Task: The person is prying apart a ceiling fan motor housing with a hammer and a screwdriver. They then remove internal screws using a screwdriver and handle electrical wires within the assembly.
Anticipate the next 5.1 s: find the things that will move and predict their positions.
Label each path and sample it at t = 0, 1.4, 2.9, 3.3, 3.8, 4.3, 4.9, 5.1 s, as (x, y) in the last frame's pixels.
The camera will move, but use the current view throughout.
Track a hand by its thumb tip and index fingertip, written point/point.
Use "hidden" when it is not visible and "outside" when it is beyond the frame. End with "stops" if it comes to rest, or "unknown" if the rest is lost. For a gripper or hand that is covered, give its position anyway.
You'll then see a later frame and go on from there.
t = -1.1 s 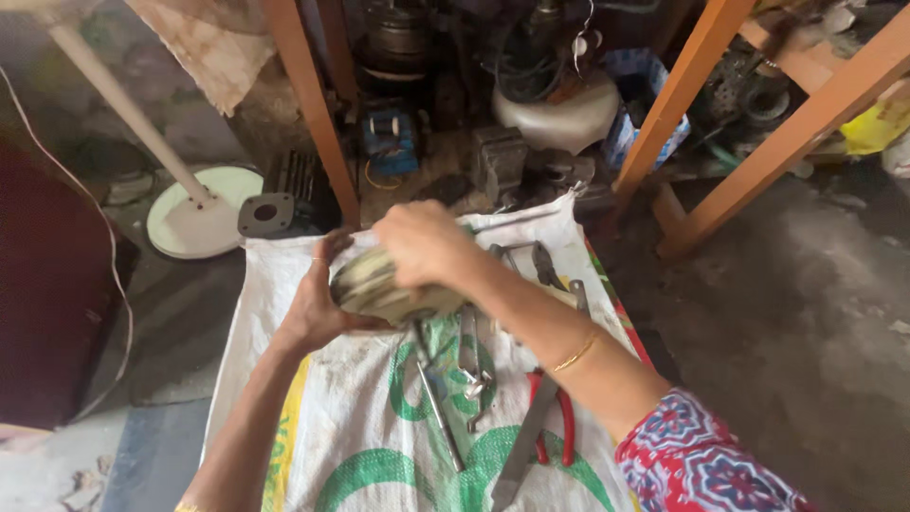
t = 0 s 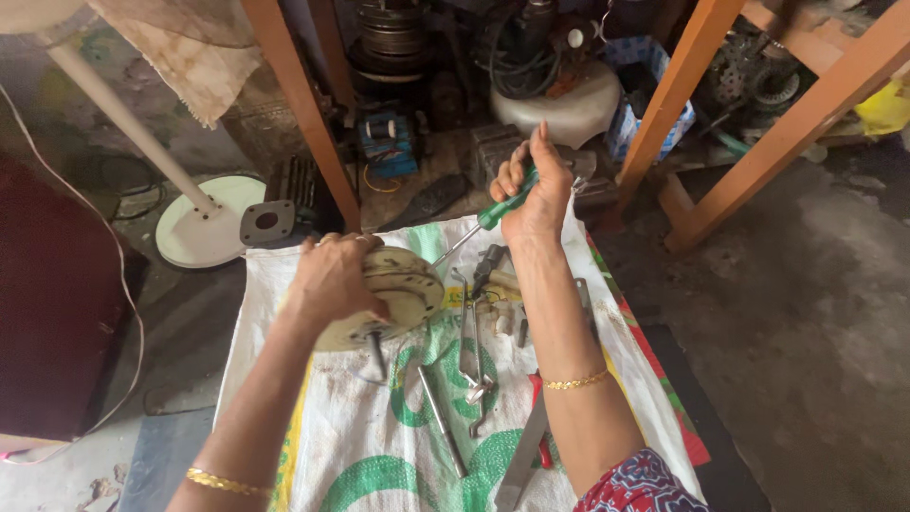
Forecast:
cream ceiling fan motor housing: (381, 299) (364, 293) stops
green-handled screwdriver: (491, 216) (482, 220) (484, 222) (484, 221) (469, 211) (470, 211) (463, 209) (475, 217)
left hand: (388, 324)/(381, 249) (375, 313)/(371, 242) (375, 313)/(365, 243) (376, 311)/(363, 247) (375, 310)/(359, 246) (375, 312)/(367, 238) stops
right hand: (549, 127)/(528, 154) (504, 172)/(520, 171) (508, 174)/(526, 176) (511, 172)/(527, 176) (468, 169)/(477, 169) (472, 194)/(499, 174) (487, 133)/(468, 175) (534, 133)/(513, 181)

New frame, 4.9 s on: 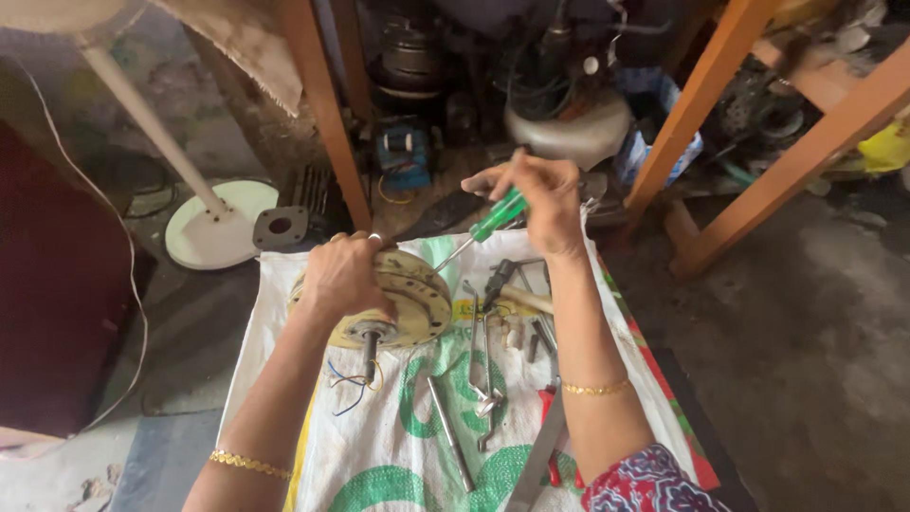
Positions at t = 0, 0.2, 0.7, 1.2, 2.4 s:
right hand: (518, 155)/(495, 194) (561, 158)/(537, 203) (537, 156)/(530, 204) (535, 150)/(528, 199) (511, 217)/(527, 227)

